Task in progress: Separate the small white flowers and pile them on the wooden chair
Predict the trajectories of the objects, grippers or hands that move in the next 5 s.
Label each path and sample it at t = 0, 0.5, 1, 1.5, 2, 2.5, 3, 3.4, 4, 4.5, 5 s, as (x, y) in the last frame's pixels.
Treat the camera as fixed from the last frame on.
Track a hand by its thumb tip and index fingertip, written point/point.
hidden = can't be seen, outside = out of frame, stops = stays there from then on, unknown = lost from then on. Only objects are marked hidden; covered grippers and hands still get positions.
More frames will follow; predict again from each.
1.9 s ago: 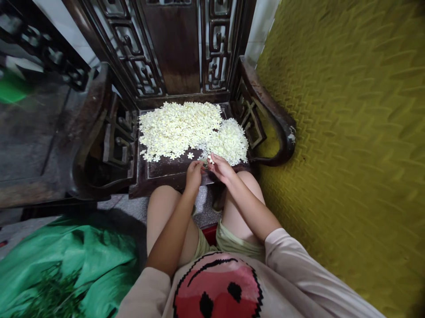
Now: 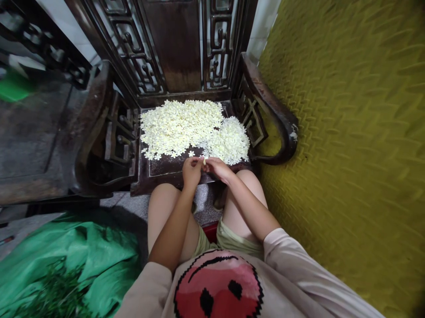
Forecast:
left hand: (203, 158)/(201, 159) (201, 161)/(200, 155) (204, 160)/(202, 159) (198, 162)/(196, 159) (200, 162)/(200, 160) (206, 159)/(205, 158) (192, 158)/(193, 159) (199, 158)/(199, 160) (205, 156)/(204, 159) (201, 159)/(201, 160) (194, 157)/(196, 158)
right hand: (204, 157)/(203, 164) (203, 159)/(201, 162) (207, 155)/(204, 157) (214, 148)/(210, 159) (213, 147)/(207, 157) unknown

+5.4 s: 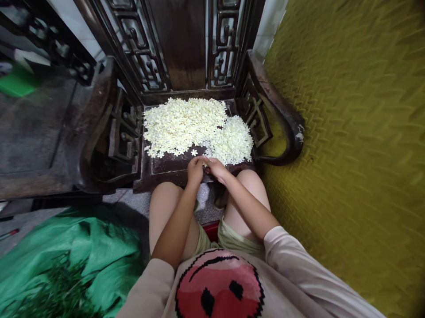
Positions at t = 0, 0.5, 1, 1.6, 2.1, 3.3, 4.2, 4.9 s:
small bunch of white flowers: (205, 164) (207, 160) (208, 159) (213, 160) (210, 159) (207, 158) (210, 156) (207, 164)
right hand: (203, 155)/(204, 164) (206, 153)/(209, 161) (207, 151)/(209, 161) (210, 149)/(211, 159) (208, 151)/(211, 160) (208, 152)/(210, 164) (209, 151)/(211, 163) (204, 155)/(206, 165)

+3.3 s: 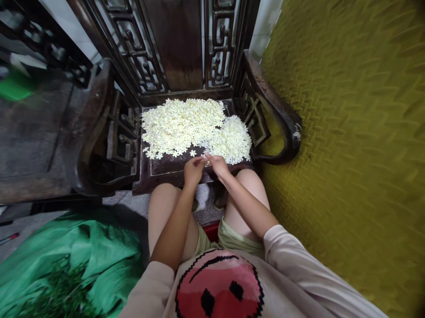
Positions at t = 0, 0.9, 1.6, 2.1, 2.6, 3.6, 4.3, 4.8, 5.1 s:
small clump of white flowers: hidden hidden hidden hidden hidden (221, 154) (218, 157) (204, 159) (205, 164)
left hand: (207, 159)/(206, 159) (198, 159)/(201, 157) (206, 155)/(207, 159) (196, 153)/(197, 153) (193, 157)/(192, 155) (198, 156)/(197, 155) (209, 160)/(208, 156) (207, 160)/(205, 161) (202, 166)/(205, 164)
right hand: (206, 152)/(209, 164) (207, 152)/(210, 163) (203, 156)/(205, 166) (205, 156)/(204, 161) (207, 155)/(211, 161) (223, 143)/(221, 148) (222, 144)/(210, 151) (210, 148)/(204, 157) (203, 159)/(204, 164)

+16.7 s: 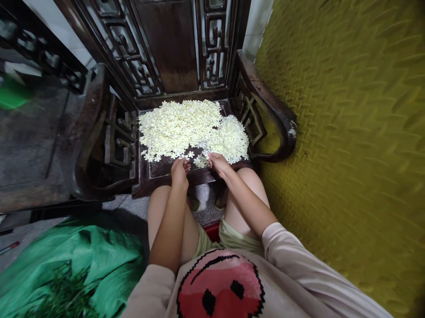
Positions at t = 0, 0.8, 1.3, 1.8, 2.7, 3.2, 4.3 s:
left hand: (185, 157)/(184, 159) (194, 158)/(193, 158) (198, 157)/(198, 160) (193, 159)/(191, 158) (190, 158)/(193, 159) (195, 158)/(196, 159) (192, 159)/(194, 160)

